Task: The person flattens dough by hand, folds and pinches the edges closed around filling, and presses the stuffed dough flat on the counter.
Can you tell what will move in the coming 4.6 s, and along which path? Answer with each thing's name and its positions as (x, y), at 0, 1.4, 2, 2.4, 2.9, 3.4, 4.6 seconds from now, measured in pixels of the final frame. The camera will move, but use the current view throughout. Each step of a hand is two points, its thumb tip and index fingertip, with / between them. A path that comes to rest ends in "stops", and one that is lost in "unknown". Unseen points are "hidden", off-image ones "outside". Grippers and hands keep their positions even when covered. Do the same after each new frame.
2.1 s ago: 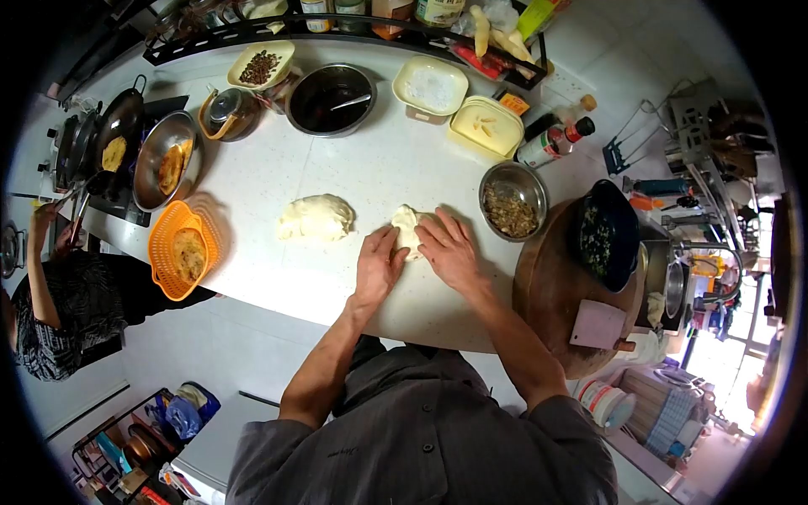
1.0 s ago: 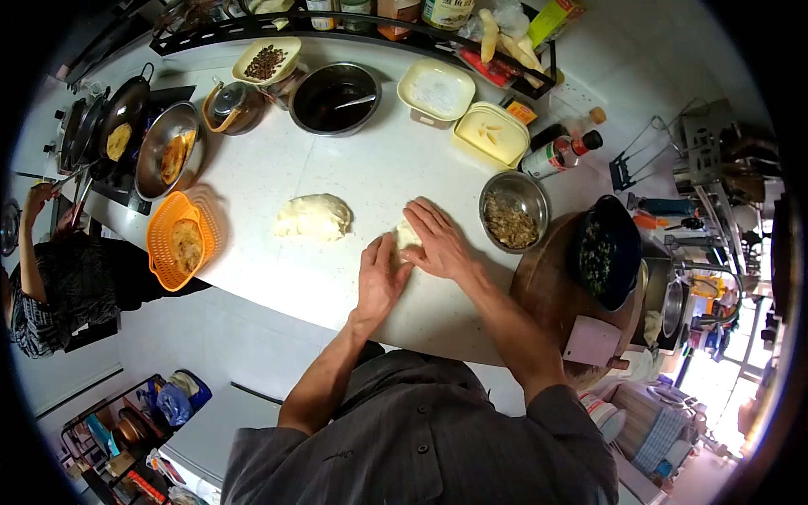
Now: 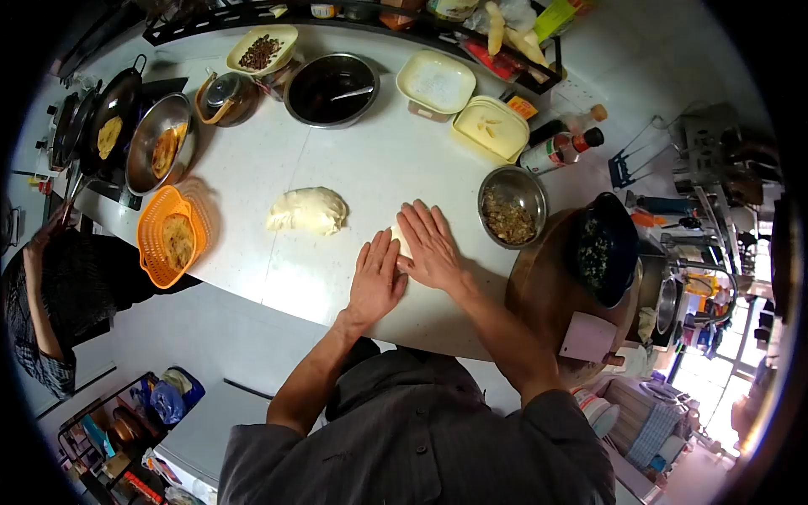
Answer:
stuffed dough round: (401, 241) (417, 236) (411, 242) (416, 242) (424, 244) (426, 245) (407, 255)
left hand: (401, 274)/(395, 238) (410, 299)/(411, 243) (417, 272)/(404, 222) (418, 270)/(404, 220) (425, 269)/(410, 225) (422, 272)/(408, 224) (415, 286)/(399, 247)
right hand: (402, 253)/(406, 214) (415, 290)/(414, 252) (416, 248)/(418, 215) (432, 240)/(437, 210) (438, 254)/(450, 225) (435, 250)/(453, 219) (410, 252)/(408, 224)

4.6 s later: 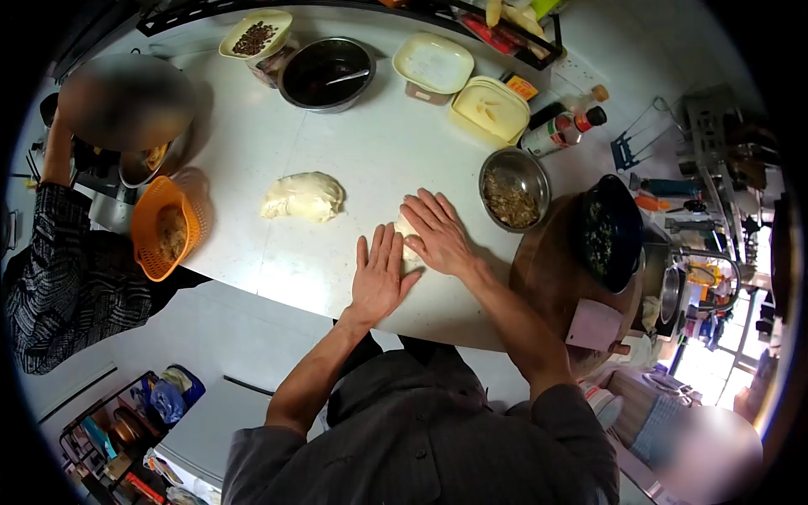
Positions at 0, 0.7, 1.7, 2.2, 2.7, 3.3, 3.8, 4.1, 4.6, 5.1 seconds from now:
stuffed dough round: (407, 240) (426, 229) (426, 230) (423, 231) (414, 239) (418, 240) (412, 249) (412, 245) stops
left hand: (416, 272)/(398, 232) (444, 272)/(448, 220) (420, 287)/(417, 228) (414, 293)/(414, 242) (418, 274)/(434, 286) (371, 222)/(423, 228) (393, 250)/(389, 222) (389, 222)/(379, 222) (398, 234)/(392, 221) (392, 226)/(394, 209)
right hand: (410, 237)/(407, 208) (461, 249)/(461, 227) (425, 284)/(429, 248) (423, 273)/(422, 238) (420, 224)/(424, 209) (429, 285)/(417, 267) (430, 258)/(439, 230) (436, 234)/(446, 227) (429, 241)/(431, 221) (432, 234)/(429, 220)

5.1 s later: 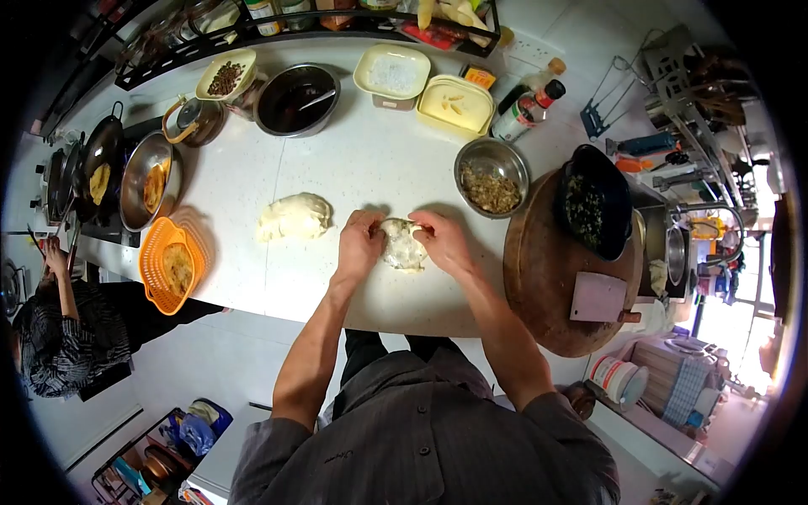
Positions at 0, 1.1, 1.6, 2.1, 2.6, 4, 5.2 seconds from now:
small dough piece: hidden hidden hidden hidden hidden (373, 255) (404, 278)
left hand: (379, 232)/(378, 215) (403, 285)/(396, 240) (406, 289)/(398, 242) (405, 293)/(397, 247) (314, 245)/(294, 200) (312, 232)/(303, 193) (383, 254)/(411, 253)
right hand: (418, 233)/(414, 220) (416, 276)/(412, 251) (414, 278)/(413, 246) (411, 273)/(408, 246) (315, 232)/(319, 198) (381, 242)/(375, 236) (407, 281)/(408, 260)

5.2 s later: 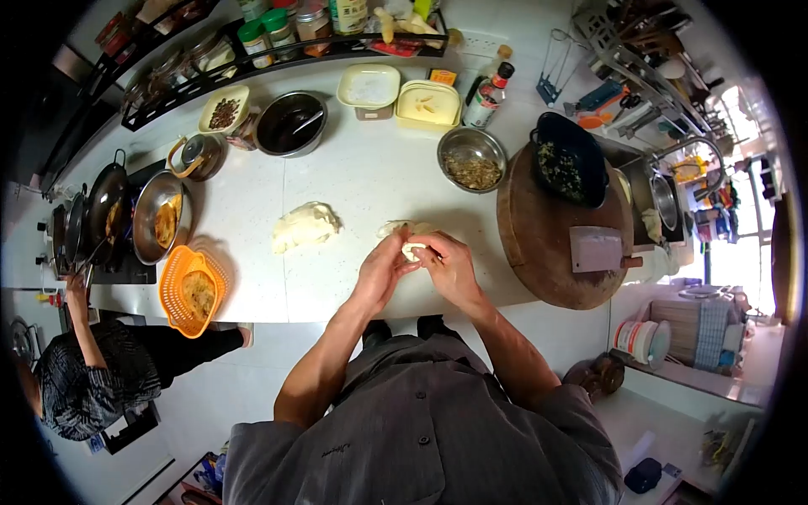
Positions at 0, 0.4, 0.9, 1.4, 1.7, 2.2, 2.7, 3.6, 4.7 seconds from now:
small dough piece: (412, 251) (420, 257) (409, 273) (414, 275) (417, 277) (415, 274) (400, 226) (408, 245) (404, 263)
left hand: (389, 233)/(414, 231) (416, 257)/(419, 246) (397, 265)/(400, 265) (410, 286)/(414, 263) (409, 285)/(414, 267) (405, 281)/(404, 268) (388, 223)/(392, 218) (402, 234)/(400, 225) (394, 254)/(393, 243)
right hand: (414, 252)/(412, 233) (429, 253)/(427, 244) (416, 275)/(414, 271) (418, 264)/(415, 265) (422, 257)/(416, 263) (424, 263)/(417, 256) (412, 240)/(409, 230) (417, 237)/(410, 233) (417, 243)/(407, 241)

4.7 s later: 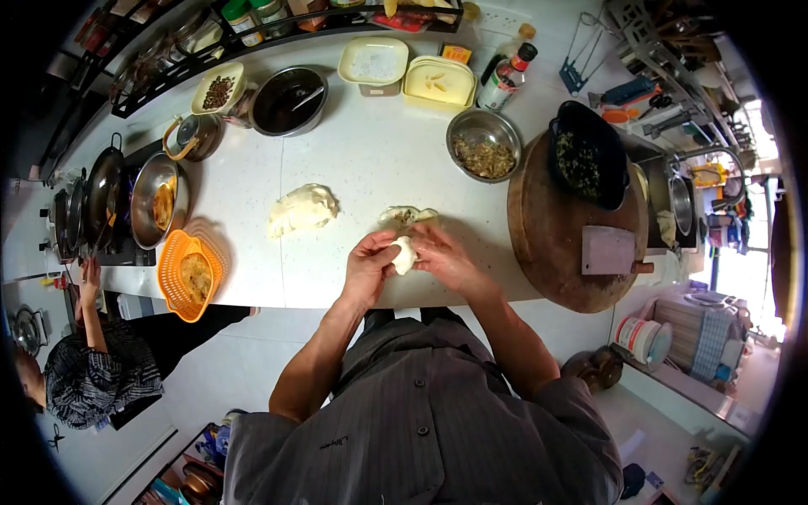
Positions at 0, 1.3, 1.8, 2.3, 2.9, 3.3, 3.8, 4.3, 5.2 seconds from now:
small dough piece: (404, 255) (415, 234) (403, 220) hidden hidden hidden hidden hidden hidden
left hand: (395, 245)/(394, 233) (407, 232)/(410, 233) (394, 225)/(391, 227) (387, 221)/(386, 212) (397, 230)/(398, 208) (413, 255)/(399, 210) (413, 262)/(392, 213) (417, 269)/(404, 220) (416, 263)/(414, 248)
right hand: (419, 236)/(409, 232) (414, 219)/(412, 216) (407, 211)/(410, 207) (403, 203)/(407, 201) (407, 234)/(405, 207) (409, 253)/(408, 211) (411, 242)/(425, 204) (424, 254)/(427, 210) (423, 258)/(427, 248)

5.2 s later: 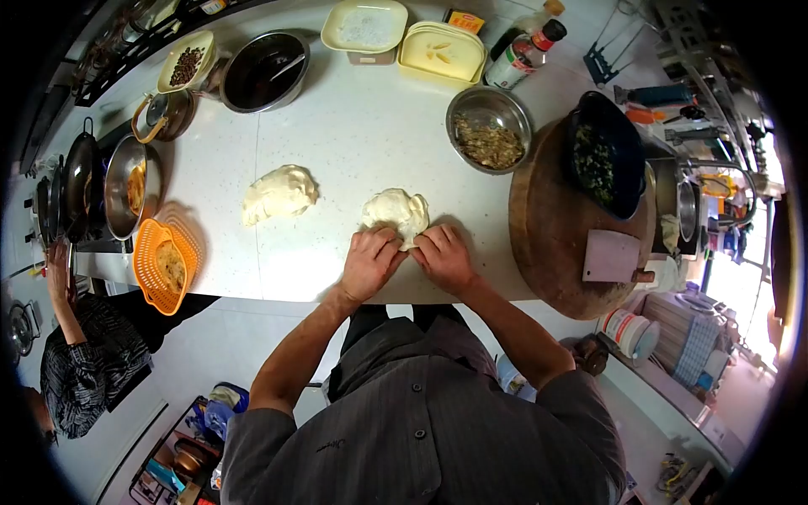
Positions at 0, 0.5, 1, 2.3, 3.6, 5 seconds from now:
left hand: (403, 258)/(402, 242) (403, 251)/(402, 240) (404, 252)/(402, 240) (402, 272)/(396, 234) (394, 250)/(370, 196) (400, 264)/(385, 206)
right hand: (411, 253)/(417, 242) (421, 249)/(424, 231) (418, 242)/(417, 236) (407, 272)/(407, 236) (394, 224)/(395, 182) (404, 236)/(405, 192)

